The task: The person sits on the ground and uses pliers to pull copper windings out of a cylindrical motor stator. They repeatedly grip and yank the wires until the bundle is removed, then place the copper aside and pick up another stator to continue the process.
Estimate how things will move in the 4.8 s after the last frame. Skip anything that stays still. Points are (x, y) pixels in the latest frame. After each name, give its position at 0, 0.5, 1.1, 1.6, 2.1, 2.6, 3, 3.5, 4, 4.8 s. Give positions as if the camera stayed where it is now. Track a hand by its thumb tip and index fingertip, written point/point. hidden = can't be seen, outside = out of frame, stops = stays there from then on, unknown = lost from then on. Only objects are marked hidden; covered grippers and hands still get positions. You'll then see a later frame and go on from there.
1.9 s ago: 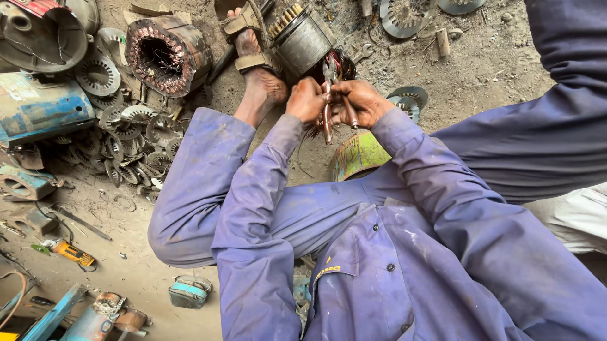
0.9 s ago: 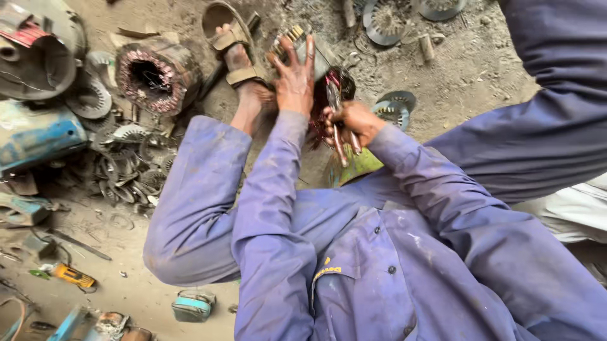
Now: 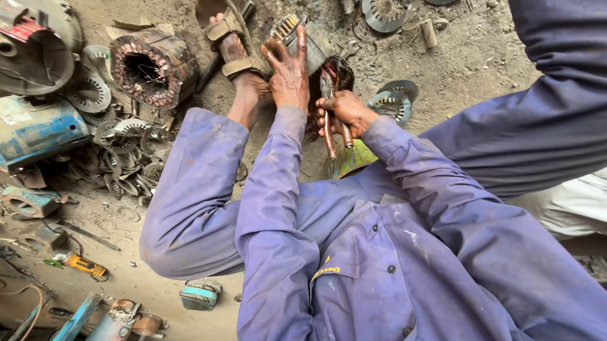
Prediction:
pliers with red-brown handles: (333, 114) (332, 117) (404, 59) (399, 58) (370, 36) (304, 4) (291, 25) (301, 23) (343, 50) (322, 105)
small gray cylindrical stator: (302, 45) (302, 44) (300, 51) (300, 51) (297, 52) (279, 38) (282, 48) (288, 54) (294, 53) (294, 53)
bundle of copper windings: (336, 76) (335, 80) (339, 85) (337, 85) (336, 93) (314, 96) (315, 102) (308, 105) (320, 105) (307, 93)
left hand: (282, 71)/(298, 23) (285, 70)/(300, 24) (329, 72)/(326, 70) (328, 77)/(323, 75) (325, 74)/(312, 81) (299, 72)/(291, 71) (305, 79)/(299, 82) (315, 79)/(306, 79) (307, 82)/(306, 87) (314, 111)/(312, 108)
right hand: (320, 103)/(319, 107) (329, 114)/(323, 111) (407, 93)/(400, 54) (403, 96)/(402, 53) (360, 56)/(371, 29) (290, 69)/(285, 8) (290, 76)/(283, 32) (307, 76)/(300, 36) (353, 54)/(358, 39) (312, 102)/(306, 107)

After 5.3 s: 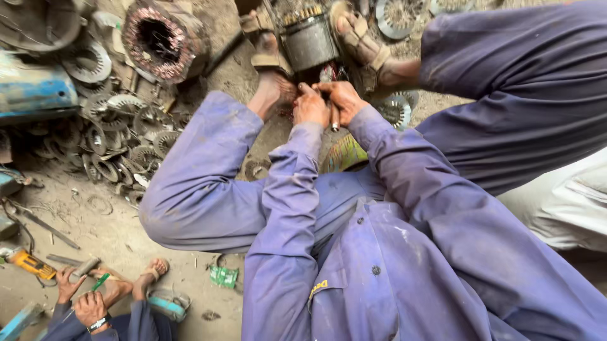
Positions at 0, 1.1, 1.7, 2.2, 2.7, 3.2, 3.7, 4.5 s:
pliers with red-brown handles: (331, 97) (327, 107) (329, 108) (330, 113) (327, 107) (329, 115) (326, 112) (330, 106)
bundle of copper windings: (319, 78) (312, 89) (308, 96) (309, 93) (310, 88) (308, 97) (310, 91) (309, 92)
left hand: (325, 99)/(303, 86) (318, 111)/(306, 107) (323, 122)/(311, 118) (326, 130)/(316, 126) (315, 111)/(303, 109) (323, 128)/(314, 124) (316, 120)/(307, 117) (323, 117)/(315, 121)
right hand: (316, 81)/(307, 87) (315, 95)/(309, 97) (315, 94)/(314, 104) (318, 103)/(318, 113) (320, 102)/(315, 98) (320, 102)/(319, 109) (324, 115)/(320, 106) (321, 100)/(319, 105)

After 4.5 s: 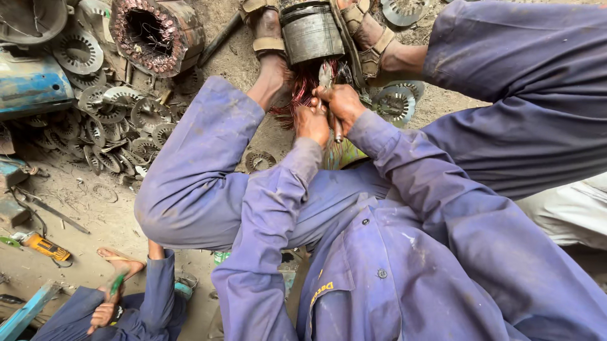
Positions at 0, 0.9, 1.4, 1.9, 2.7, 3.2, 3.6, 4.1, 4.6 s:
pliers with red-brown handles: (328, 100) (400, 73) (431, 52) (351, 85) (319, 101) (327, 97) (332, 127) (333, 131) (407, 70)
bundle of copper windings: (307, 85) (325, 82) (325, 88) (321, 79) (320, 78) (311, 86) (313, 93) (321, 90) (314, 87)
left hand: (322, 112)/(314, 115) (330, 69)/(319, 68) (314, 74)/(313, 75) (309, 83)/(305, 85) (308, 108)/(303, 95) (342, 111)/(317, 83) (351, 157)/(316, 118) (319, 89)/(303, 79) (337, 70)/(319, 63)
right hand: (319, 95)/(317, 100) (388, 92)/(396, 60) (420, 84)/(430, 41) (351, 104)/(344, 83) (314, 93)/(309, 97) (318, 85)/(311, 92) (327, 119)/(322, 121) (331, 129)/(324, 118) (402, 93)/(401, 55)

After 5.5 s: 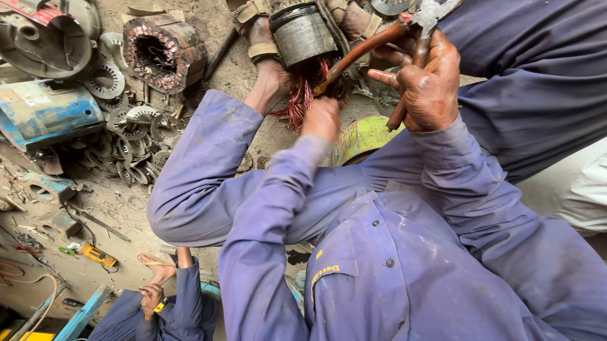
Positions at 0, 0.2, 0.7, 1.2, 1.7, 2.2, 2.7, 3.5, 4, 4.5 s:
pliers with red-brown handles: (406, 45) (409, 45) (404, 41) (402, 39) (400, 39) (395, 38) (390, 28) (383, 25) (372, 36) (393, 35)
bundle of copper windings: (307, 95) (309, 93) (313, 89) (320, 85) (320, 84) (321, 84) (320, 88) (317, 88) (312, 92) (322, 88)
left hand: (330, 114)/(330, 105) (327, 93)/(322, 82) (321, 63)/(318, 65) (317, 88)/(319, 85) (323, 63)/(313, 65) (319, 69)/(319, 69) (312, 74)/(312, 74) (322, 70)/(319, 71) (322, 81)/(319, 75) (334, 64)/(324, 69)
right hand: (406, 74)/(400, 21) (407, 75)/(400, 23) (405, 75)/(400, 20) (400, 75)/(394, 22) (399, 74)/(392, 24) (397, 74)/(390, 24) (393, 69)/(384, 19) (391, 68)/(384, 14) (386, 70)/(379, 19) (402, 72)/(395, 17)

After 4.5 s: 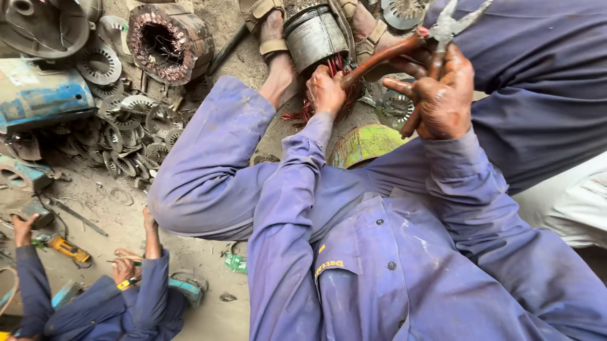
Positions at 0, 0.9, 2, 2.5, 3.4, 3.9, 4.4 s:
pliers with red-brown handles: (422, 52) (388, 3) (378, 20) stops
small gray cylindrical stator: (315, 36) (315, 36) (316, 35) (315, 36) (317, 37) (317, 39) (315, 13)
bundle of copper windings: (327, 93) (327, 90) (333, 81) (325, 83) (313, 96) (315, 97) (316, 80)
left hand: (342, 71)/(331, 75) (366, 79)/(353, 84) (343, 66)/(341, 67) (335, 76)/(330, 75) (337, 115)/(334, 109) (331, 121)/(332, 120) (322, 56)/(319, 61)
right hand: (419, 87)/(417, 33) (373, 12)/(395, 0) (316, 59)/(293, 19) (314, 58)/(294, 19) (313, 75)/(298, 28) (312, 76)/(296, 25) outside

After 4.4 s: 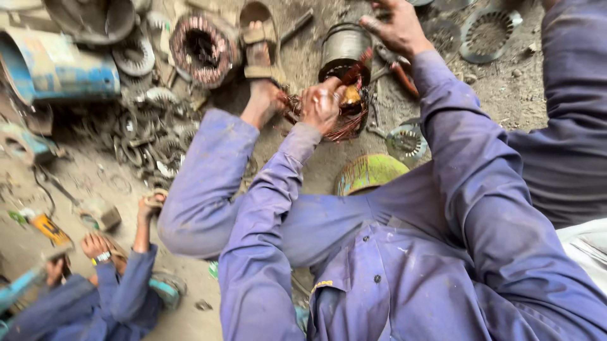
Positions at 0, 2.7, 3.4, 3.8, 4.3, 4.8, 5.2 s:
small gray cylindrical stator: (345, 51) (354, 33) (354, 8) (352, 4) (352, 8) outside (345, 6)
bundle of copper windings: (334, 109) (385, 64) (366, 73) (368, 76) (374, 74) (379, 68) (396, 60)
left hand: (344, 88)/(340, 92) (373, 126)/(394, 95) (340, 20)/outside (356, 9)/outside (366, 8)/outside (352, 26)/outside outside

